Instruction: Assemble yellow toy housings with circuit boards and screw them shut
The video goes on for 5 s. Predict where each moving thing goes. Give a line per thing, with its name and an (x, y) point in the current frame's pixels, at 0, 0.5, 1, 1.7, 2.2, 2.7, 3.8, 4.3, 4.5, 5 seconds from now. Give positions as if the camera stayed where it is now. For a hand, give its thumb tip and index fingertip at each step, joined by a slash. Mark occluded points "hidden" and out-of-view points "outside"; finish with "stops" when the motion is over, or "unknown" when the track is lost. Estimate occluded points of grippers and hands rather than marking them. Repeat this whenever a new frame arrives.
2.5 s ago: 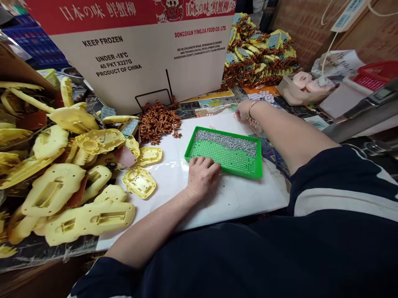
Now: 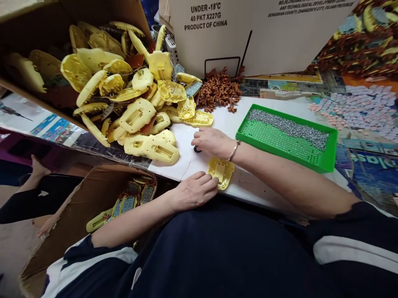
yellow toy housing: (221, 171) (214, 168) (217, 169) (219, 169) (213, 168) (215, 170) (223, 168) (220, 163) (223, 160) (225, 160)
circuit board with keypad: (203, 131) (222, 143) (237, 161) (223, 145) (204, 154) (210, 154) (240, 153) (242, 152) (244, 148) (244, 152)
small round black speaker: (198, 149) (238, 139) (249, 175) (245, 168) (224, 165) (226, 168) (230, 170) (230, 167) (232, 161) (232, 159)
left hand: (215, 187)/(215, 189) (196, 179)/(197, 181) (217, 149)/(220, 146) (226, 142)/(226, 135) (197, 161)/(194, 160) (203, 158)/(199, 156) (225, 168)/(223, 169) (225, 166)/(224, 166) (230, 162)/(226, 163) (229, 162)/(228, 164)
right hand: (198, 146)/(198, 149) (235, 139)/(232, 139) (252, 177)/(245, 174) (248, 168)/(245, 169) (226, 164)/(223, 165) (232, 165)/(228, 169) (236, 159)/(239, 159) (238, 159)/(240, 159) (240, 153)/(244, 155) (242, 158)/(236, 153)

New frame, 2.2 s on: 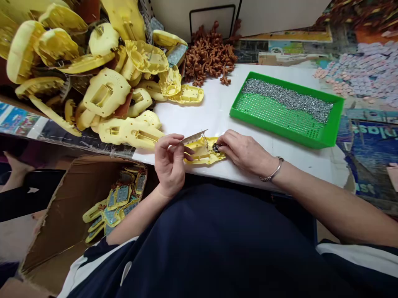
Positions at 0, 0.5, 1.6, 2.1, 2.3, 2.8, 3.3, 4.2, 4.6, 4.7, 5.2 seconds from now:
yellow toy housing: (204, 151) (207, 153) (215, 151) (212, 145) (215, 142) stops
circuit board with keypad: (193, 137) (201, 136) (234, 132) (236, 132) (238, 127) (238, 131) (234, 130) (239, 131) (237, 131) (236, 131) (228, 131)
small round black speaker: (217, 147) (219, 150) (223, 152) (223, 148) (226, 142) (226, 140) (226, 141) (227, 143) (227, 143) (227, 143) hidden
left hand: (184, 146)/(180, 144) (192, 141)/(188, 139) (218, 150)/(217, 152) (218, 148)/(217, 149) (224, 144)/(220, 145) (222, 144)/(222, 145) (222, 145)/(221, 147) (222, 145)/(222, 147) (223, 146)/(221, 148) (223, 146)/(220, 148) (224, 147)/(223, 146)
right hand: (219, 146)/(216, 147) (225, 147)/(222, 151) (229, 139)/(233, 139) (232, 139)/(235, 139) (235, 133)/(239, 134) (236, 138)/(230, 133) (233, 136)/(229, 134) (234, 138)/(232, 137) (233, 138)/(232, 139) (232, 138)/(231, 138) (230, 137)/(221, 136)

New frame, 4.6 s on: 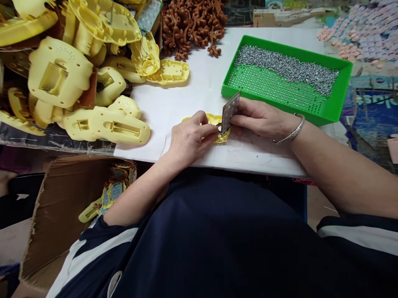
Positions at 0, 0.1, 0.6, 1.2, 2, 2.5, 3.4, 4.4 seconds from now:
yellow toy housing: (209, 127) (209, 127) (210, 128) (210, 129) (208, 127) (209, 129) (213, 134) (223, 133)
circuit board with keypad: (230, 113) (230, 112) (221, 113) (214, 115) (220, 116) (216, 115) (212, 129) (231, 115)
left hand: (215, 132)/(213, 133) (215, 132)/(213, 134) (217, 133)/(216, 131) (211, 137)/(216, 133) (214, 137)/(216, 134) (215, 137)/(216, 136) (208, 148)/(200, 106) (228, 133)/(221, 126)
right hand: (226, 121)/(225, 123) (225, 121)/(224, 122) (222, 120)/(212, 120) (217, 122)/(217, 121) (222, 122)/(212, 122) (220, 121)/(220, 122) (219, 124)/(212, 123) (233, 128)/(231, 114)

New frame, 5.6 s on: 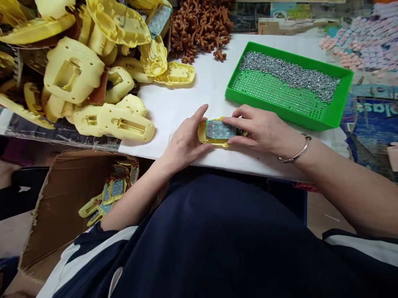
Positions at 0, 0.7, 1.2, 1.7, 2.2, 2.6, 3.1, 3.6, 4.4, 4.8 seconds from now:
yellow toy housing: (222, 133) (222, 132) (233, 138) (248, 139) (248, 139) (252, 139) (257, 137) (255, 139) (258, 137) (258, 138)
circuit board with keypad: (220, 130) (220, 131) (232, 137) (246, 138) (245, 139) (247, 138) (260, 136) stops
small round black speaker: (244, 132) (240, 132) (253, 136) (268, 140) (267, 140) (269, 140) (272, 139) stops
left hand: (216, 145)/(210, 104) (218, 144)/(211, 105) (230, 149)/(226, 109) (245, 153)/(245, 112) (245, 152)/(246, 112) (251, 154)/(255, 134) (261, 154)/(262, 143) (259, 154)/(265, 146) (258, 149)/(267, 145) (261, 148)/(265, 146)
right hand: (225, 142)/(219, 123) (225, 141)/(219, 124) (238, 146)/(230, 131) (255, 149)/(243, 134) (253, 145)/(244, 133) (253, 144)/(244, 132) unknown

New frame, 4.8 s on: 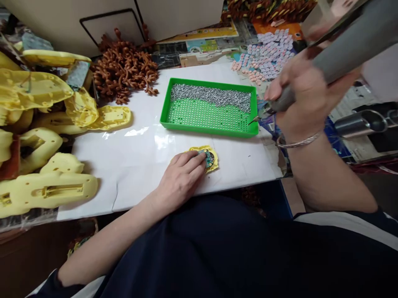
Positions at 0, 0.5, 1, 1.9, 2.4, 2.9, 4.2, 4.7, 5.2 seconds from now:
yellow toy housing: (200, 160) (197, 161) (197, 161) (198, 163) (200, 160) (193, 163) (188, 165) (168, 175) (168, 175)
circuit board with keypad: (203, 158) (201, 160) (201, 159) (197, 162) (199, 159) (192, 162) (188, 164) (166, 174) (166, 174)
small round black speaker: (211, 158) (207, 159) (206, 160) (213, 160) (214, 157) (201, 161) (197, 163) (183, 172) (183, 172)
gray electric screwdriver: (342, 54) (277, 88) (267, 90) (366, 22) (360, 21) (265, 121) (283, 75) (322, 79) (353, 81)
left hand: (203, 170)/(208, 165) (203, 168)/(205, 164) (203, 168)/(205, 164) (186, 172)/(191, 164) (193, 169)/(195, 161) (190, 175)/(188, 160) (184, 177)/(183, 163) (135, 96)/(139, 99) (145, 92)/(139, 97)
right hand: (287, 66)/(312, 49) (204, 115)/(226, 86) (191, 128)/(213, 112) (263, 82)/(271, 62) (264, 80)/(273, 63) (196, 160)/(220, 102) unknown

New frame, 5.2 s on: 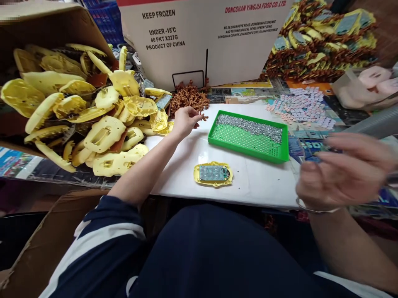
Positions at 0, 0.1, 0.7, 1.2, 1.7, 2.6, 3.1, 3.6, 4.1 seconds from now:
yellow toy housing: (213, 174) (213, 174) (218, 174) (220, 174) (218, 174) (218, 174) (218, 174) (33, 207) hidden
circuit board with keypad: (212, 173) (212, 173) (221, 173) (219, 173) (218, 174) (218, 174) (219, 173) (32, 208) hidden
brown plastic antlers: (202, 117) (212, 118) (239, 165) (237, 169) (235, 173) (234, 177) (234, 177) (36, 185) hidden
left hand: (204, 117)/(200, 119) (214, 126)/(206, 128) (224, 180)/(222, 171) (223, 180)/(222, 174) (222, 179)/(222, 175) (222, 179)/(222, 176) (226, 187)/(222, 173) (117, 204)/(104, 189) unknown
right hand: (285, 155)/(291, 153) (266, 155)/(267, 153) (232, 175)/(234, 173) (232, 179)/(235, 181) (234, 172)/(238, 175) (227, 165)/(230, 167) (228, 165)/(228, 162) (226, 167)/(228, 166) (192, 149)/(190, 150)

